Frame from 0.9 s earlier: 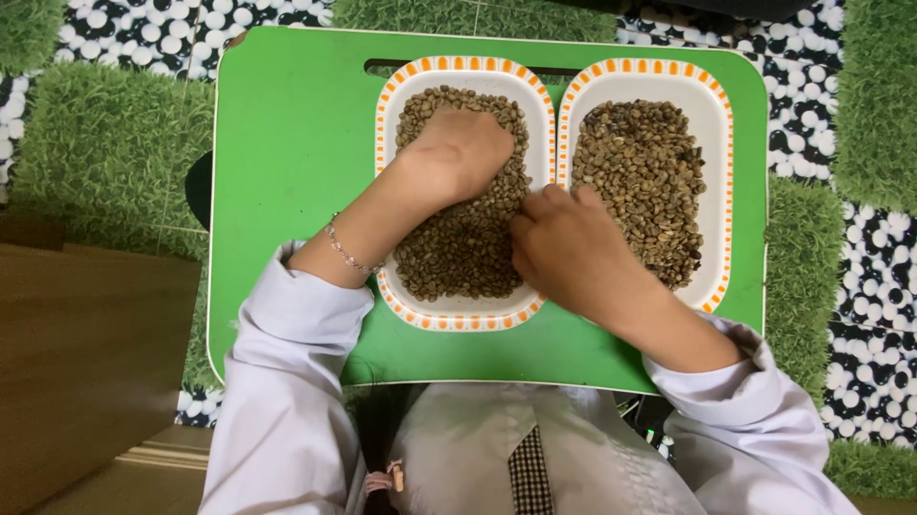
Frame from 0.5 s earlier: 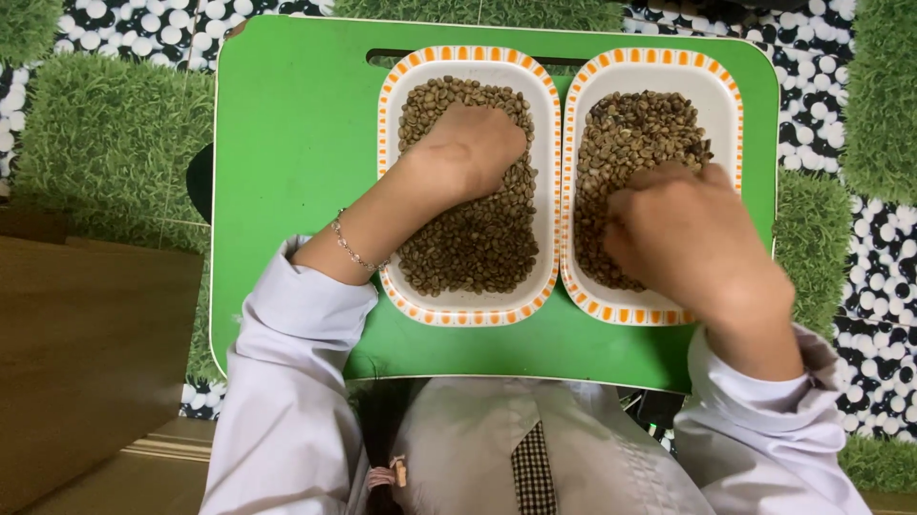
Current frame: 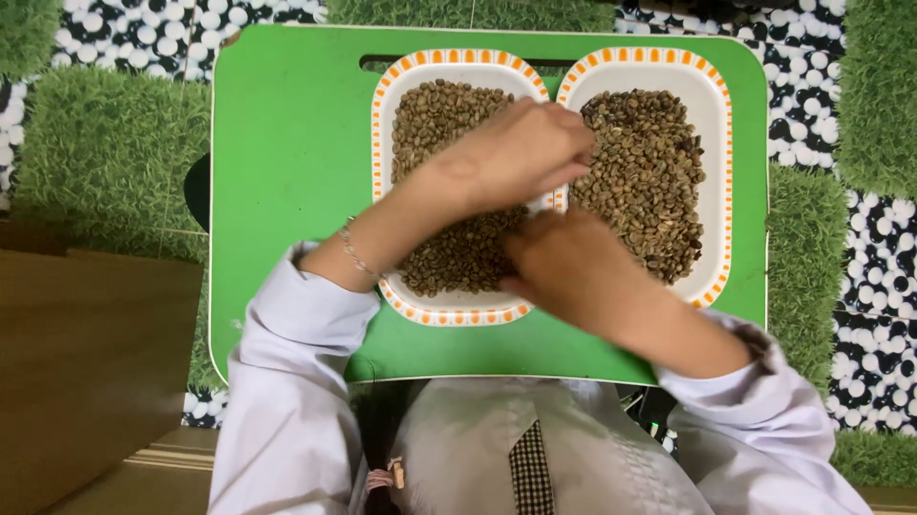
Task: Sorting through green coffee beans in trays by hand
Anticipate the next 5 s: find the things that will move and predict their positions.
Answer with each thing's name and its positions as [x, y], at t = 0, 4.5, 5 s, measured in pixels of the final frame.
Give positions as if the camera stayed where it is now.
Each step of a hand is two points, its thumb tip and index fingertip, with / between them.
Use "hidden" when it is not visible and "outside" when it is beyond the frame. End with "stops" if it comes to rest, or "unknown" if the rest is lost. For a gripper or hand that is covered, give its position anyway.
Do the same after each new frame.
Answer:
left hand: [584, 175]/[567, 176] [476, 164]/[480, 170] [486, 221]/[486, 207]

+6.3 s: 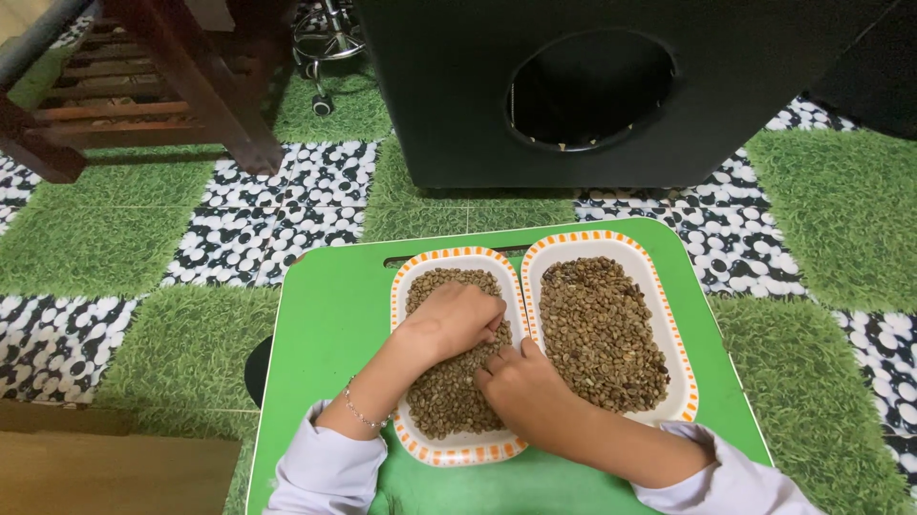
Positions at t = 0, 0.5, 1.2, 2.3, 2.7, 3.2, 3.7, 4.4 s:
left hand: [487, 338]/[484, 333] [530, 327]/[529, 334] [470, 337]/[468, 323] [545, 323]/[557, 294] [462, 345]/[459, 320] [494, 304]/[499, 301] [495, 320]/[488, 317] [447, 315]/[454, 311]
right hand: [501, 390]/[496, 389] [504, 386]/[504, 391] [514, 383]/[510, 387] [564, 387]/[571, 382] [511, 390]/[506, 393] [534, 384]/[529, 382] [545, 376]/[536, 378] [520, 387]/[512, 391]

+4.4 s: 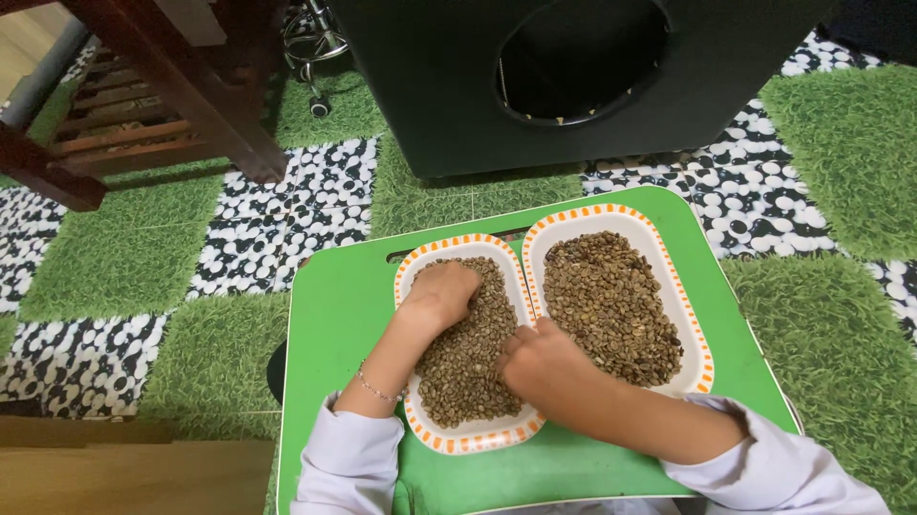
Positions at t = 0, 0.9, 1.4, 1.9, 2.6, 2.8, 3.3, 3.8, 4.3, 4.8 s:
left hand: [453, 303]/[460, 299] [561, 315]/[580, 310] [537, 316]/[524, 310] [490, 300]/[470, 310] [489, 306]/[497, 298] [480, 314]/[488, 307] [467, 303]/[476, 307] [554, 310]/[550, 300] [482, 320]/[470, 305] [461, 303]/[463, 315]
right hand: [529, 369]/[521, 373] [484, 376]/[504, 344] [479, 387]/[505, 380] [515, 377]/[509, 383] [569, 368]/[558, 335] [519, 401]/[516, 375] [516, 387]/[507, 385] [522, 381]/[496, 372] [539, 362]/[539, 338] [506, 381]/[504, 372]

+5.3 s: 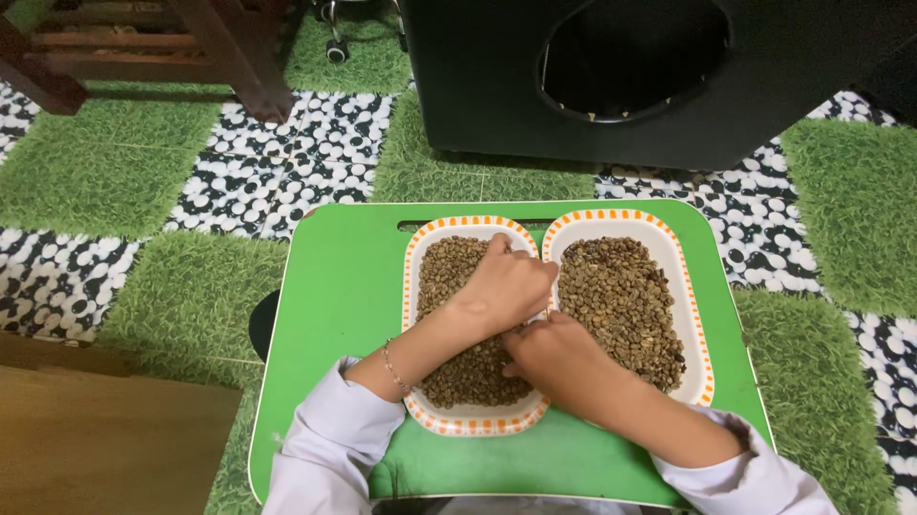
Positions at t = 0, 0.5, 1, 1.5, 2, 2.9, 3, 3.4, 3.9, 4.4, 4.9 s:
left hand: [541, 293]/[542, 287] [553, 297]/[550, 270] [487, 306]/[496, 296] [502, 280]/[522, 275] [540, 287]/[564, 294] [538, 284]/[536, 284] [551, 290]/[557, 286] [498, 285]/[509, 288] [485, 294]/[498, 293] [484, 281]/[492, 286] [525, 281]/[586, 275]
right hand: [509, 367]/[518, 353] [550, 355]/[558, 343] [522, 367]/[513, 365] [534, 356]/[524, 352] [571, 336]/[564, 344] [560, 312]/[589, 323] [581, 319]/[610, 313] [518, 359]/[526, 333] [517, 344]/[534, 340] [607, 317]/[649, 319] [533, 373]/[529, 372]

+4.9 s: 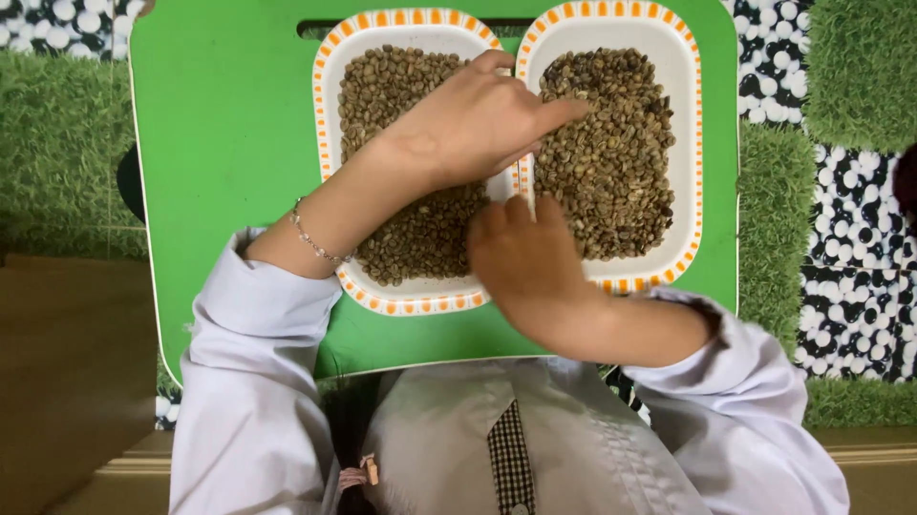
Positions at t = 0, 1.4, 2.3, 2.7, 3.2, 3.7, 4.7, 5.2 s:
left hand: [496, 116]/[582, 105] [471, 126]/[475, 128] [539, 148]/[564, 148] [497, 159]/[510, 148] [449, 135]/[449, 139] [480, 148]/[497, 142] [452, 146]/[464, 123] [456, 126]/[455, 121]
right hand: [502, 238]/[496, 237] [476, 231]/[491, 225] [579, 204]/[556, 200] [486, 247]/[481, 218] [491, 222]/[480, 220] [561, 202]/[547, 205] [510, 218]/[504, 220] [552, 240]/[569, 205]

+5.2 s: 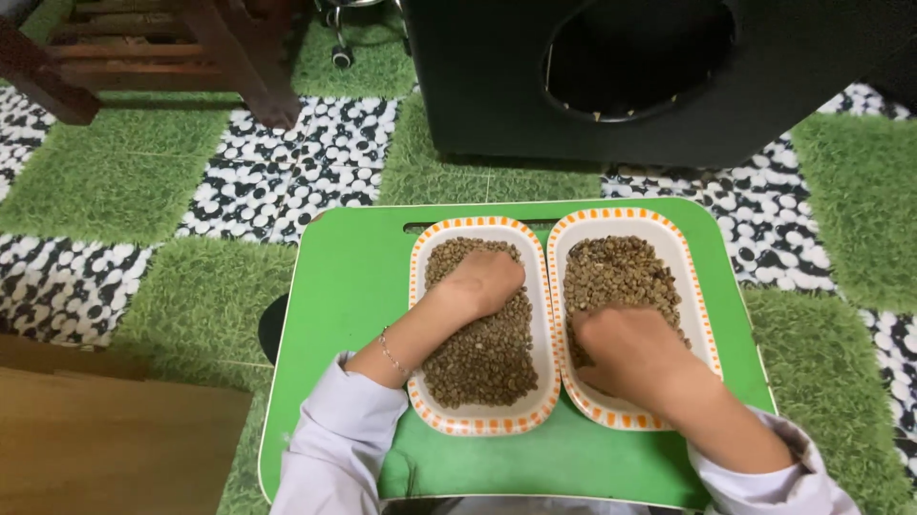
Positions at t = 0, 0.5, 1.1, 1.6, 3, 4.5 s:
left hand: [503, 288]/[503, 284] [511, 307]/[507, 296] [563, 288]/[583, 285] [525, 297]/[531, 276] [568, 311]/[574, 310] [497, 293]/[496, 283]
right hand: [578, 374]/[590, 346] [519, 364]/[515, 359] [520, 364]/[516, 366] [582, 331]/[577, 331] [523, 359]/[525, 353] [512, 357]/[521, 345]

